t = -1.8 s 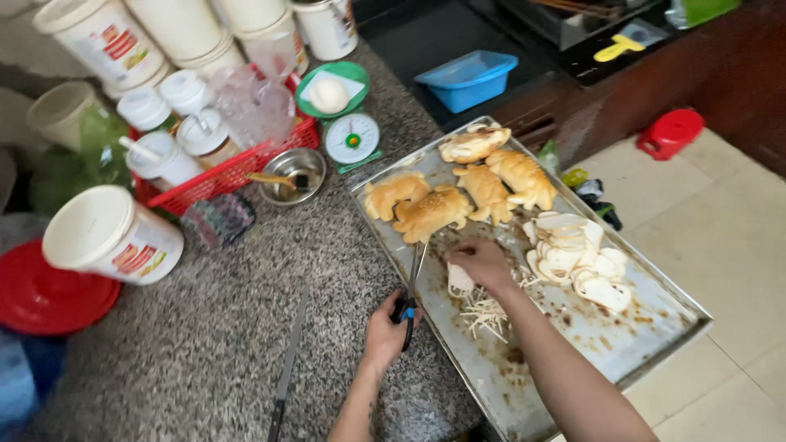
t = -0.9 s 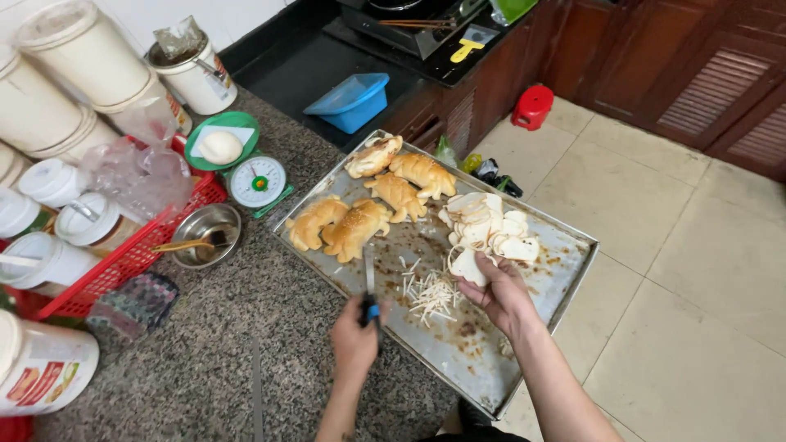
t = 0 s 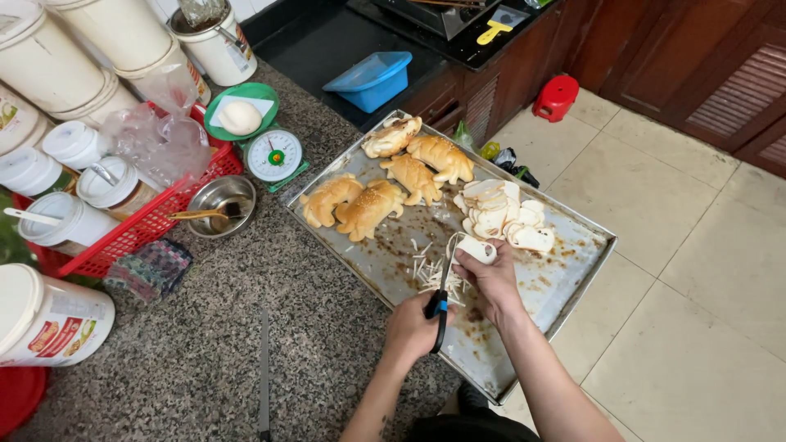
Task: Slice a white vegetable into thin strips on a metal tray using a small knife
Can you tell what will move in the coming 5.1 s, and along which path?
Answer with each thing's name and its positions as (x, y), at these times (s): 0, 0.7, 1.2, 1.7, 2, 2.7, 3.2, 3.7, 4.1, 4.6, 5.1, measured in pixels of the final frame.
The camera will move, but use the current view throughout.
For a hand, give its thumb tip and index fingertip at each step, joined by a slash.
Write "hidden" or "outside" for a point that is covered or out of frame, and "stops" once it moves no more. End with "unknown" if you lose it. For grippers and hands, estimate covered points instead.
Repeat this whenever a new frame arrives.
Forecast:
left hand: (459, 309)/(447, 312) (457, 317)/(446, 327) (456, 314)/(448, 328) (459, 317)/(444, 325) (455, 317)/(443, 326) (455, 321)/(447, 331) (447, 318)/(439, 328) (457, 320)/(443, 328) (455, 321)/(441, 330) (457, 323)/(445, 334) (452, 323)/(438, 331)
right hand: (456, 248)/(482, 242) (449, 259)/(471, 252) (447, 262)/(462, 258) (456, 252)/(473, 249) (454, 254)/(468, 251) (451, 260)/(464, 257) stops

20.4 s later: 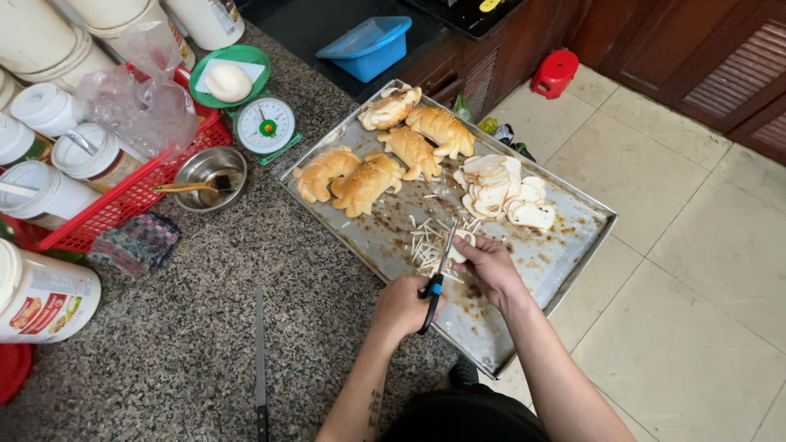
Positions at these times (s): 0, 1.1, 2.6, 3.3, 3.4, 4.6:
left hand: (451, 302)/(440, 306) (448, 300)/(438, 302) (451, 297)/(436, 280) (447, 300)/(440, 301) (445, 294)/(440, 293) (451, 296)/(436, 288)

